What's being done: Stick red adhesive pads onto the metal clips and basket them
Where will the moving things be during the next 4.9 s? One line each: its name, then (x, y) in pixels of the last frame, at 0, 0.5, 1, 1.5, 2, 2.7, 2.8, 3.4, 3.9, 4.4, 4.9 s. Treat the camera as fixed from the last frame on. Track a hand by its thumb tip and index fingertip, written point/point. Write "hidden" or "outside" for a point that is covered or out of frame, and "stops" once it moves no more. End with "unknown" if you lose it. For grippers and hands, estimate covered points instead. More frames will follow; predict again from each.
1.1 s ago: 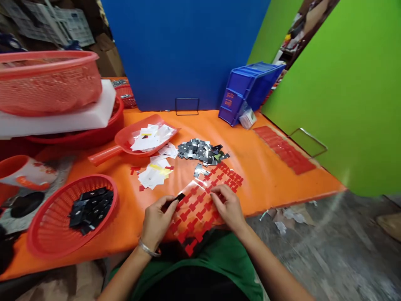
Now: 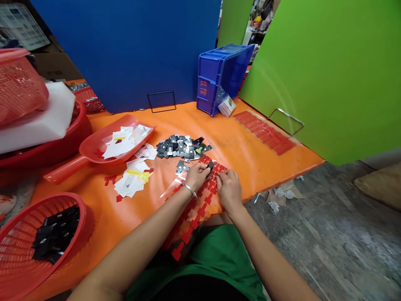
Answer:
clear sheet of red adhesive pads: (194, 205) (193, 204) (189, 198) stops
small dark metal clip: (210, 166) (209, 166) (195, 199) (191, 202) stops
red adhesive pad: (217, 176) (220, 175) (202, 201) (195, 204) (193, 205) (193, 204) (193, 204) (192, 203) (192, 203) hidden hidden
left hand: (210, 169)/(208, 169) (211, 168)/(207, 169) (197, 204)/(197, 198) (193, 209)/(194, 204) (193, 210)/(194, 204) (194, 209)/(194, 204) (195, 209)/(194, 204) (194, 209)/(194, 203) (193, 204)/(192, 204) stops
right hand: (218, 176)/(216, 177) (223, 175)/(224, 176) (203, 199)/(207, 197) (194, 203)/(199, 201) (193, 204)/(198, 202) (194, 203)/(198, 202) (193, 203)/(198, 202) (194, 204)/(198, 202) (194, 205)/(196, 203) (197, 199)/(197, 201) (195, 199)/(197, 202)

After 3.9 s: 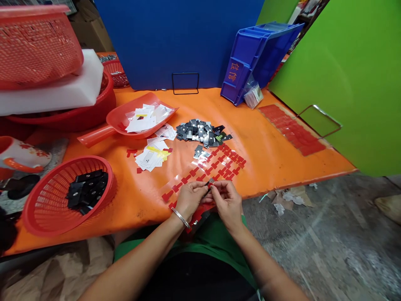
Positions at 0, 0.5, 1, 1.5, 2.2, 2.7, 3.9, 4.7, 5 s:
small dark metal clip: (197, 154) (197, 154) (197, 154) (197, 154) (197, 154) (197, 154) (192, 183) (195, 175) (214, 163)
left hand: (211, 186)/(210, 186) (211, 186)/(210, 186) (211, 187)/(210, 186) (210, 187)/(211, 187) (213, 184)/(211, 189) (75, 172)/(80, 170) (183, 182)/(180, 177) (201, 175)/(201, 177) (217, 167)/(217, 165)
right hand: (213, 187)/(214, 186) (216, 181)/(216, 184) (214, 181)/(216, 184) (210, 181)/(213, 188) (222, 171)/(216, 187) (209, 181)/(209, 186) (196, 181)/(193, 182) (231, 172)/(230, 173) (230, 171)/(230, 172)

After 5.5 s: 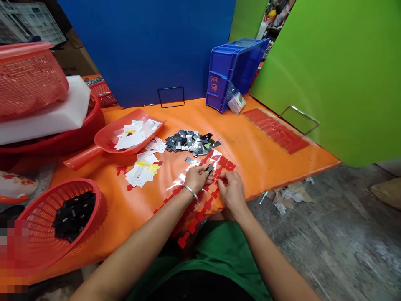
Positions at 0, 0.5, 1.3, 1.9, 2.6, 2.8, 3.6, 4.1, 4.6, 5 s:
small dark metal clip: (209, 169) (208, 170) (198, 196) (198, 196) (198, 195) (198, 195) (199, 196) (199, 197) (201, 197) (202, 197)
red adhesive pad: (220, 179) (228, 177) (199, 198) (197, 200) (197, 198) (197, 197) (198, 195) (199, 195) stops
left hand: (211, 171)/(212, 171) (212, 172)/(211, 169) (199, 206)/(201, 195) (199, 205)/(201, 195) (197, 201)/(201, 196) stops
right hand: (221, 180)/(219, 180) (230, 174)/(233, 175) (198, 198)/(203, 197) (197, 198)/(203, 197) (197, 198)/(203, 197) (197, 199)/(202, 198) (203, 193)/(202, 196) (200, 193)/(203, 192) (202, 188)/(204, 200) (207, 182)/(205, 195)

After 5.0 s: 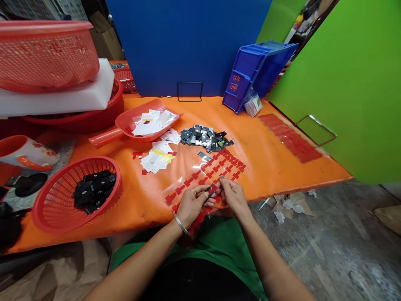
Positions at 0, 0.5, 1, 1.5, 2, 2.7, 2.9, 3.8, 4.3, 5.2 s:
clear sheet of red adhesive pads: (204, 186) (203, 191) (201, 193) (201, 193) (201, 193) (206, 187) (206, 186) (206, 180) (213, 176) (208, 186)
small dark metal clip: (212, 191) (124, 170) hidden hidden hidden hidden hidden hidden hidden hidden
small dark metal clip: (204, 156) (204, 156) (202, 155) (202, 149) (190, 196) (188, 195) (186, 197) (186, 194) (190, 191) (222, 160)
red adhesive pad: (214, 188) (125, 168) hidden hidden hidden hidden hidden hidden hidden hidden
left hand: (215, 191)/(215, 189) (121, 173)/(121, 168) (158, 195)/(165, 192) (161, 193)/(165, 189) (184, 201)/(191, 200) (185, 197)/(188, 195) (185, 197)/(187, 195) (185, 195)/(187, 194) (186, 191)/(188, 192) unknown
right hand: (221, 176)/(217, 189) (217, 181)/(217, 192) (206, 158)/(202, 157) (202, 148)/(198, 149) (204, 206)/(194, 206) (201, 202)/(191, 189) (198, 202)/(190, 191) (200, 199)/(191, 189) (210, 187)/(204, 180) (240, 159)/(238, 158)

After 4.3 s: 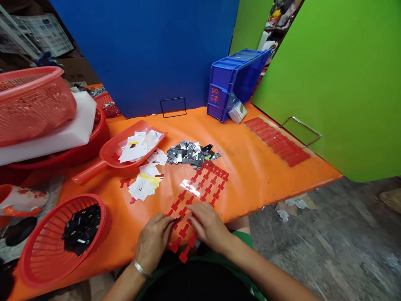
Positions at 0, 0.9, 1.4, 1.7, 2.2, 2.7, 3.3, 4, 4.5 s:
small dark metal clip: (176, 220) (207, 180) (220, 164) (220, 165) (219, 167) (204, 194) stops
red adhesive pad: hidden hidden hidden (223, 172) (228, 177) (208, 195) (205, 196) (205, 194) hidden
right hand: (194, 213)/(188, 207) (227, 173)/(225, 172) (226, 173)/(224, 174) (226, 174)/(224, 174) (231, 178)/(235, 179) (207, 196)/(211, 194) (206, 195)/(210, 194) (206, 195)/(209, 194) (210, 192)/(210, 193)

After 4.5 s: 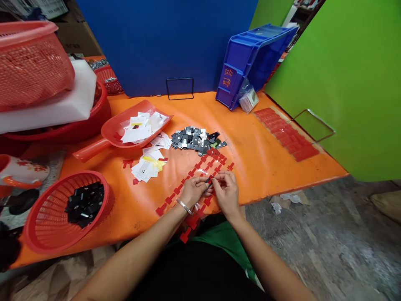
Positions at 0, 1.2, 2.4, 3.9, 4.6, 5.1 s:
left hand: (213, 183)/(212, 181) (215, 183)/(213, 182) (142, 183)/(148, 178) (207, 148)/(205, 149) stops
right hand: (216, 178)/(215, 180) (216, 174)/(215, 183) (184, 146)/(183, 143) (217, 153)/(216, 153) (217, 154)/(214, 153) (221, 154)/(222, 154)

